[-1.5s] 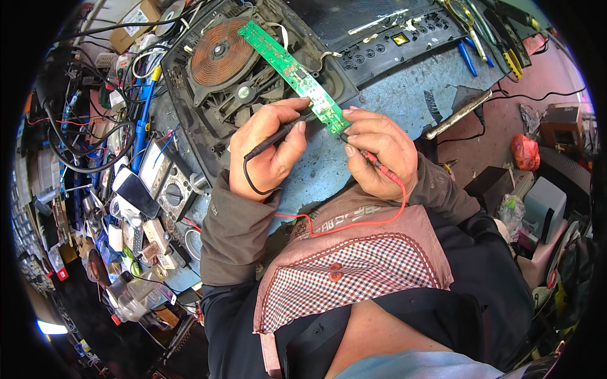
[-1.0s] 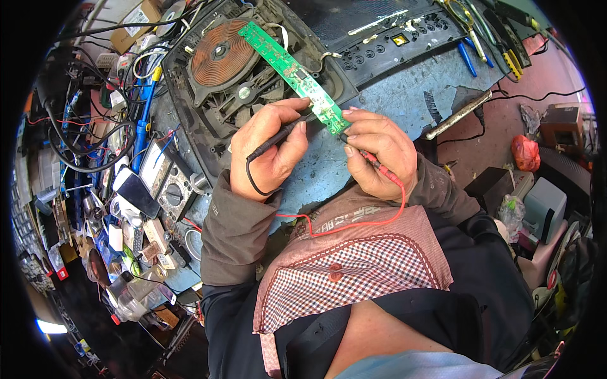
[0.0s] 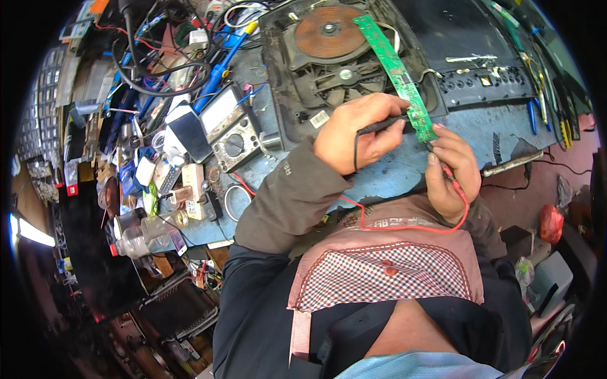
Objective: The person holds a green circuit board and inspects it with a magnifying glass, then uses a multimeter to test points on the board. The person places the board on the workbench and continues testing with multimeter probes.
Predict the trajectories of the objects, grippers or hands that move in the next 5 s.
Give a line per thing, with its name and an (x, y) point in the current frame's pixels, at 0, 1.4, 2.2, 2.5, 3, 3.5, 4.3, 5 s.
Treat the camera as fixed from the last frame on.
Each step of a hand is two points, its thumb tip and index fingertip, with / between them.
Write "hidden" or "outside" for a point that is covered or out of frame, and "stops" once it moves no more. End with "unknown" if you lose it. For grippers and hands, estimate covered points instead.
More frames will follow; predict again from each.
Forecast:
long green circuit board: (398, 75) (397, 72) (396, 72) (397, 72) (399, 74) (401, 75) (399, 76) (383, 79)
black multimeter probe: (381, 124) (371, 134) (369, 134) (367, 133) (366, 133) (368, 134) (369, 134) (339, 114)
red multimeter probe: (446, 169) (439, 173) (438, 174) (438, 174) (438, 175) (440, 174) (440, 174) (423, 179)
left hand: (400, 127)/(398, 115) (392, 131)/(392, 118) (390, 129)/(390, 117) (388, 127)/(387, 115) (388, 127)/(386, 116) (390, 128)/(387, 118) (390, 129)/(388, 117) (362, 103)/(364, 90)
right hand: (430, 155)/(436, 148) (422, 156)/(430, 150) (421, 157)/(429, 151) (421, 157)/(429, 151) (420, 157)/(429, 152) (421, 157)/(429, 151) (419, 157)/(429, 150) (401, 172)/(404, 158)

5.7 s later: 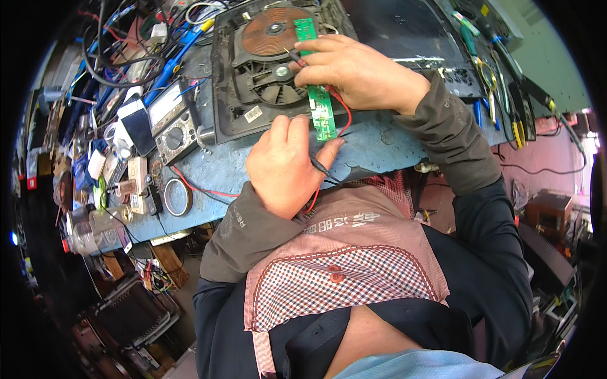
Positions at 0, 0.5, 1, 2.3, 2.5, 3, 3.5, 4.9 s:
long green circuit board: (314, 78) (318, 56) (321, 62) (313, 56) (316, 55) stops
black multimeter probe: (316, 163) (258, 94) (219, 110) (271, 117) (272, 116) (262, 109) stops
red multimeter probe: (313, 74) (320, 51) (342, 58) (348, 54) (315, 69) (308, 74) (305, 79) (307, 79)
left hand: (331, 142)/(307, 123) (267, 90)/(256, 75) (233, 76)/(230, 64) (279, 106)/(271, 92) (279, 105)/(271, 91) (271, 94)/(261, 74) (272, 96)/(264, 77) (273, 96)/(264, 78)
right hand: (324, 86)/(305, 78) (320, 60)/(307, 51) (333, 77)/(320, 59) (327, 60)/(322, 49) (302, 76)/(295, 64) (292, 83)/(290, 73) stops

